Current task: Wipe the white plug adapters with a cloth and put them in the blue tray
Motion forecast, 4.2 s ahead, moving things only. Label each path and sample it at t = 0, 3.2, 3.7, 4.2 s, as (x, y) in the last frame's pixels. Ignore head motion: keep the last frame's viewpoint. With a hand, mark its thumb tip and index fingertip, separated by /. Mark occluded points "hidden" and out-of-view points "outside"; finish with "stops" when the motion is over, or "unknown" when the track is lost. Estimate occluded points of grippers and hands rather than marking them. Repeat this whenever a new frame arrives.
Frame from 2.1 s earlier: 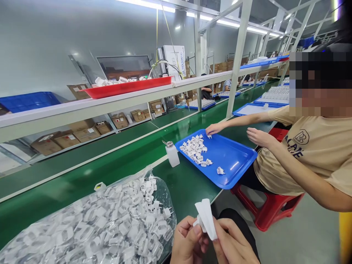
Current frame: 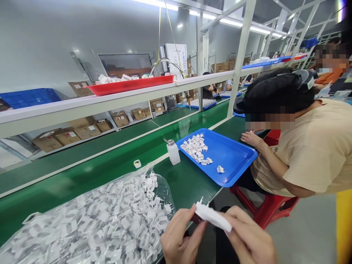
white folded cloth: (215, 217) hidden hidden (227, 225)
white plug adapter: (199, 208) (215, 174) stops

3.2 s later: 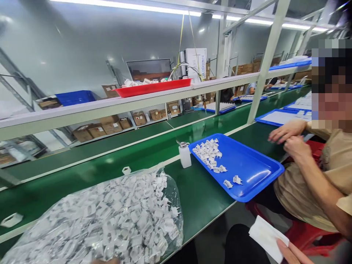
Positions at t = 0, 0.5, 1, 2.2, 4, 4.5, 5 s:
white folded cloth: hidden hidden (237, 242) (204, 206) hidden hidden (223, 218)
white plug adapter: hidden hidden (178, 201) (202, 209) (201, 202) (200, 198) (198, 194)

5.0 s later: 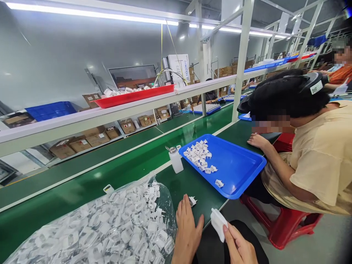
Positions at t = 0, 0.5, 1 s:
white folded cloth: (218, 223) (202, 210) (199, 206)
white plug adapter: (193, 201) (200, 213) (198, 209)
left hand: (193, 213)/(187, 196) (201, 235)/(197, 204) (196, 231)/(199, 203)
right hand: (223, 230)/(217, 227) (208, 225)/(202, 206) (205, 217)/(199, 202)

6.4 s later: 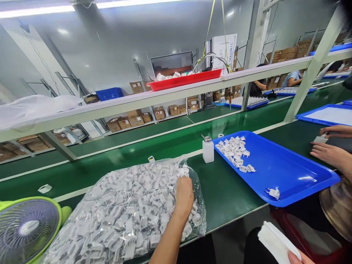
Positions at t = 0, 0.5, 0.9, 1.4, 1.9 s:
white plug adapter: (184, 173) (214, 193) (227, 200) stops
left hand: (191, 186)/(191, 187) (212, 188)/(213, 191) (220, 196)/(218, 185) (225, 204)/(231, 199) (225, 204)/(230, 201)

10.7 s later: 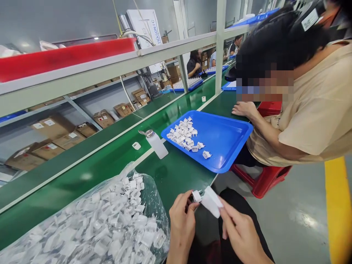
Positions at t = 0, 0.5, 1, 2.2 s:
white folded cloth: (212, 201) (216, 210) hidden (232, 199)
white plug adapter: (196, 197) (208, 215) hidden (205, 237)
left hand: (193, 202)/(196, 192) (215, 225)/(205, 214) (201, 225)/(206, 239) (191, 236)/(209, 245)
right hand: (219, 212)/(210, 199) (218, 220)/(203, 223) unknown

